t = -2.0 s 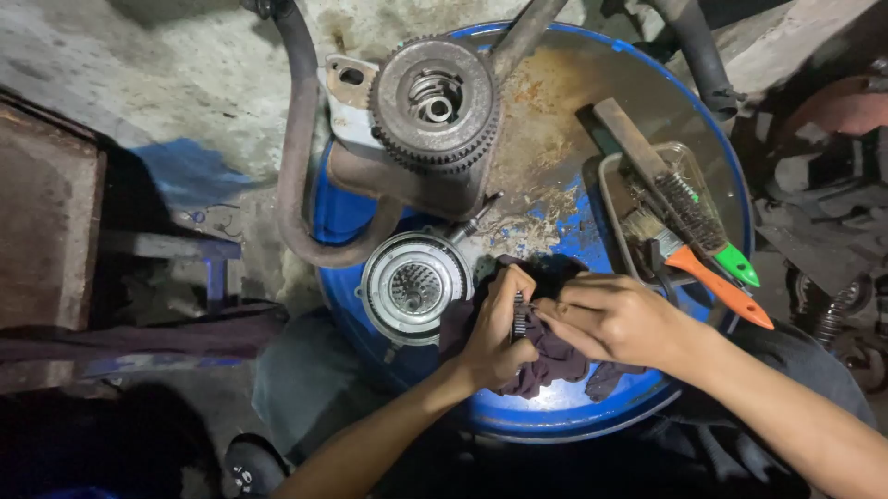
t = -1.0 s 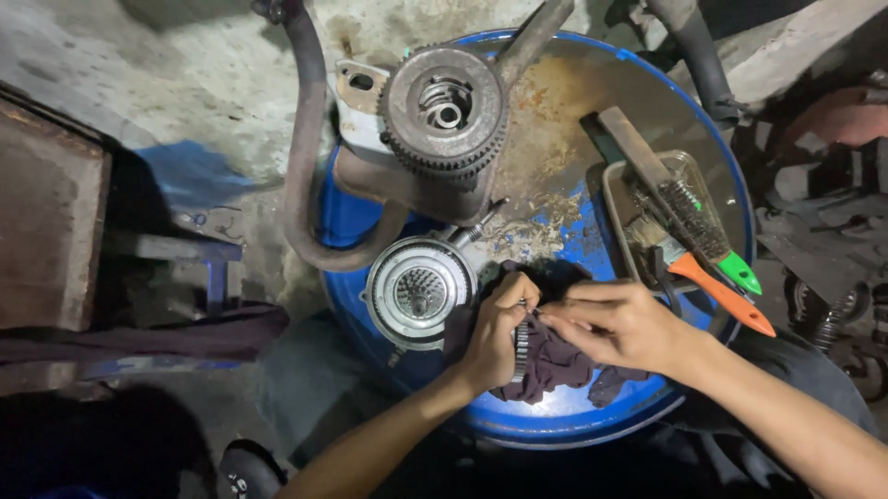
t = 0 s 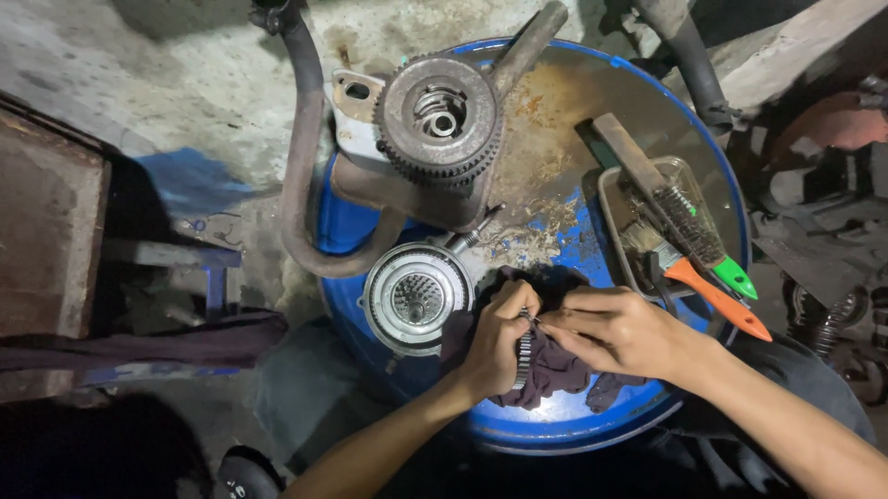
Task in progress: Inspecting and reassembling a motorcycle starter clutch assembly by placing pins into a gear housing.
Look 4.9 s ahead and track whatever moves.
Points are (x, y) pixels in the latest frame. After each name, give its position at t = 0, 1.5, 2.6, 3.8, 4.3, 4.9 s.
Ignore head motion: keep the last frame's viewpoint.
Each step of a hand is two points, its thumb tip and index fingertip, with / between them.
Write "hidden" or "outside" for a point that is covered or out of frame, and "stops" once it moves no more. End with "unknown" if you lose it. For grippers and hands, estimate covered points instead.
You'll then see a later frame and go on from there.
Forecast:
tiny metal spring pin: (534, 320) (534, 310) (530, 318) (533, 316) (531, 315) (553, 310)
left hand: (526, 319)/(527, 324) (526, 311)/(529, 320) (516, 310)/(526, 322) (514, 314)/(526, 312) (515, 312)/(528, 312) (555, 391)/(541, 307)
right hand: (552, 324)/(545, 330) (547, 314)/(551, 325) (539, 324)/(551, 339) (544, 323)/(572, 341) (547, 331)/(558, 335) (568, 323)/(573, 326)

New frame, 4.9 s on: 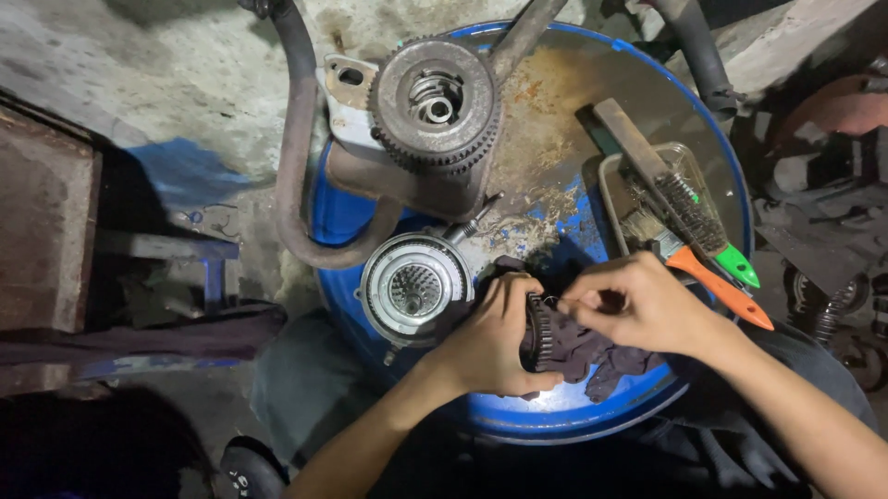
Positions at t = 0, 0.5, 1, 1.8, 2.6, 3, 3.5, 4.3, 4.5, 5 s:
left hand: (555, 382)/(541, 298) (546, 344)/(531, 304) (553, 338)/(531, 302) (564, 329)/(535, 299) stops
right hand: (568, 314)/(573, 317) (568, 294)/(566, 300) (554, 290)/(570, 308) (555, 297)/(592, 319) (550, 307)/(586, 326) (557, 298)/(586, 322) (553, 295)/(589, 321) (558, 297)/(590, 326) (556, 292)/(590, 322) (548, 298)/(581, 322)

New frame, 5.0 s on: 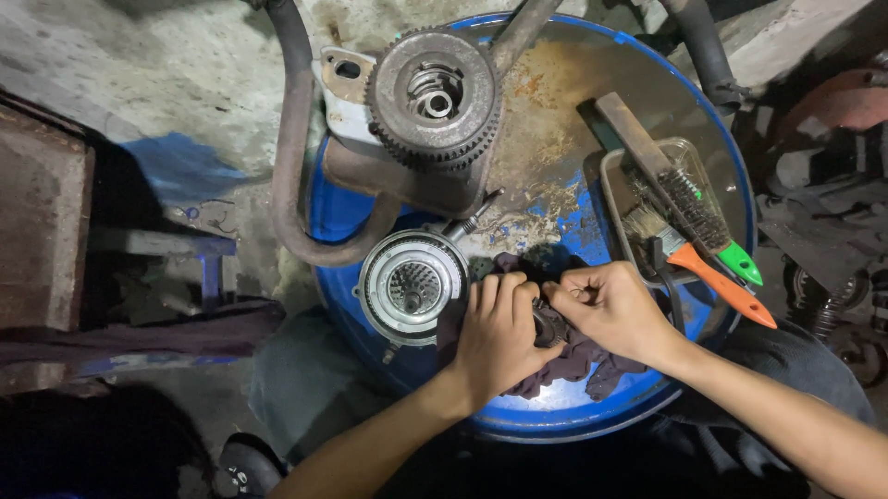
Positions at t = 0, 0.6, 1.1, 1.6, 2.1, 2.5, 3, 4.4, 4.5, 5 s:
left hand: (563, 326)/(534, 298) (563, 324)/(535, 298) (565, 325)/(534, 298) (563, 324)/(535, 296) (564, 329)/(535, 296) (566, 325)/(539, 300) (542, 302)/(536, 312) (523, 302)/(526, 312) (522, 301)/(528, 310) (517, 290)/(516, 311)
right hand: (549, 294)/(582, 319) (553, 297)/(589, 315) (554, 293)/(590, 316) (555, 290)/(587, 315) (570, 282)/(599, 308) (562, 291)/(603, 313) (552, 299)/(577, 322) (563, 316)/(546, 301) (557, 311)/(545, 309) (553, 315)/(541, 318)

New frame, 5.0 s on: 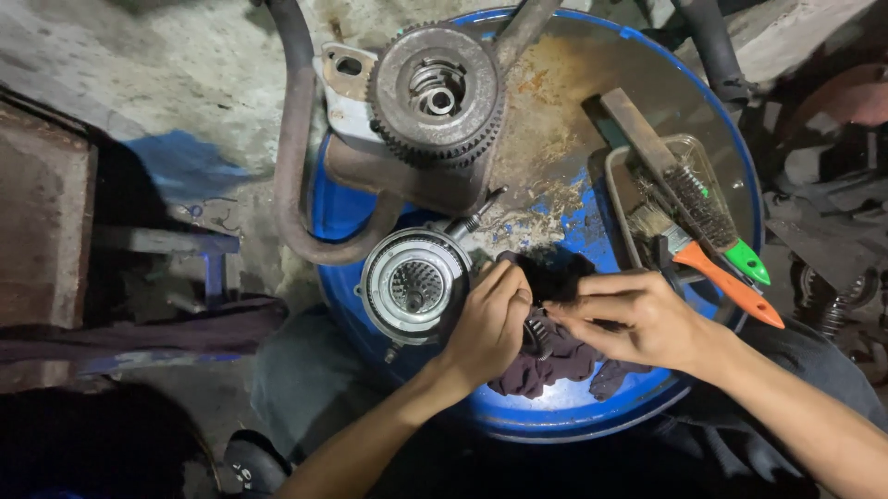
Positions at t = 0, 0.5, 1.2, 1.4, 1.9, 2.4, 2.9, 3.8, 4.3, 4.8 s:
left hand: (521, 290)/(519, 311) (521, 288)/(520, 311) (518, 288)/(520, 312) (518, 288)/(520, 313) (524, 289)/(521, 310) (532, 305)/(523, 308) (536, 306)/(522, 308) (523, 295)/(526, 304) (522, 298)/(523, 305) (524, 303)/(525, 308)

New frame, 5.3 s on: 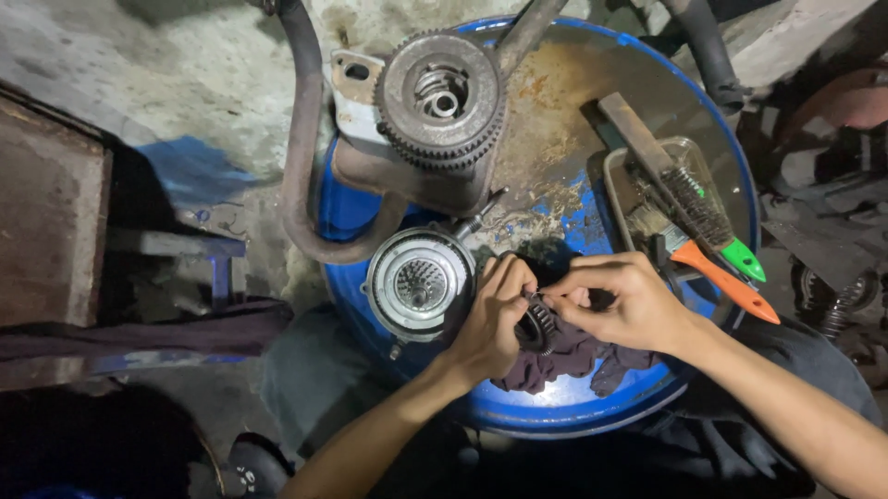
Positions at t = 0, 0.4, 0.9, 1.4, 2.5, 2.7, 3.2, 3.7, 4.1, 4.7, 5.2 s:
left hand: (522, 294)/(526, 301) (525, 292)/(529, 302) (525, 290)/(527, 300) (541, 328)/(527, 302) (535, 341)/(534, 302) stops
right hand: (549, 300)/(548, 305) (551, 296)/(551, 303) (549, 297)/(538, 305) (551, 294)/(546, 297) (562, 316)/(563, 322) (566, 315)/(565, 321) (548, 315)/(554, 327) (554, 311)/(548, 314) (557, 307)/(560, 314) (560, 294)/(551, 286) (554, 299)/(544, 297)

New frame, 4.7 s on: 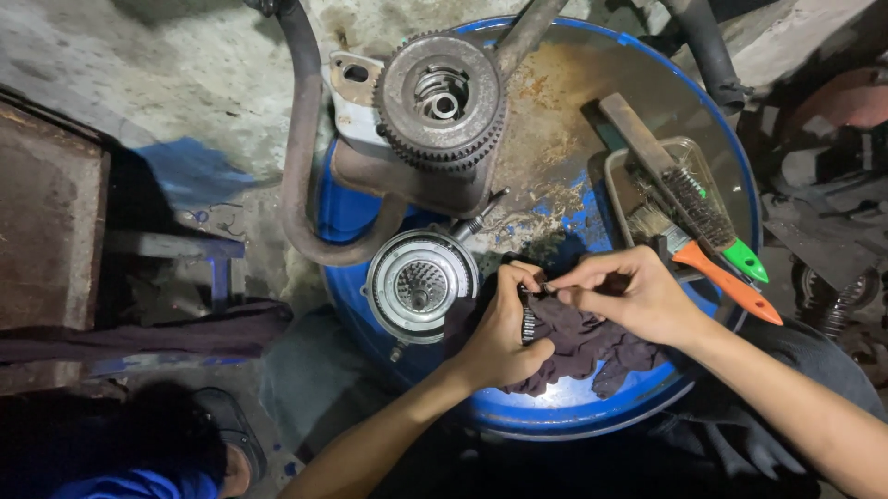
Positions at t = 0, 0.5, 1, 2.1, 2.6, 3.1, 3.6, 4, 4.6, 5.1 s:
tiny metal spring pin: (544, 287) (541, 289) (540, 290) (543, 287) (538, 288) (536, 285) (540, 297) (536, 312) stops
left hand: (531, 340)/(530, 296) (534, 339)/(529, 288) (536, 338)/(532, 281) (532, 336)/(528, 281) (534, 338)/(530, 281) (530, 333)/(523, 276) (531, 344)/(528, 280) (529, 352)/(528, 281) (529, 359)/(530, 299) (542, 359)/(535, 298)
right hand: (561, 296)/(551, 288) (554, 300)/(545, 298) (552, 303)/(544, 305) (561, 298)/(555, 299) (550, 302)/(543, 301) (552, 298)/(545, 294) (547, 308)/(546, 296) (536, 321)/(537, 309) (545, 308)/(550, 312) (545, 310)/(544, 315)

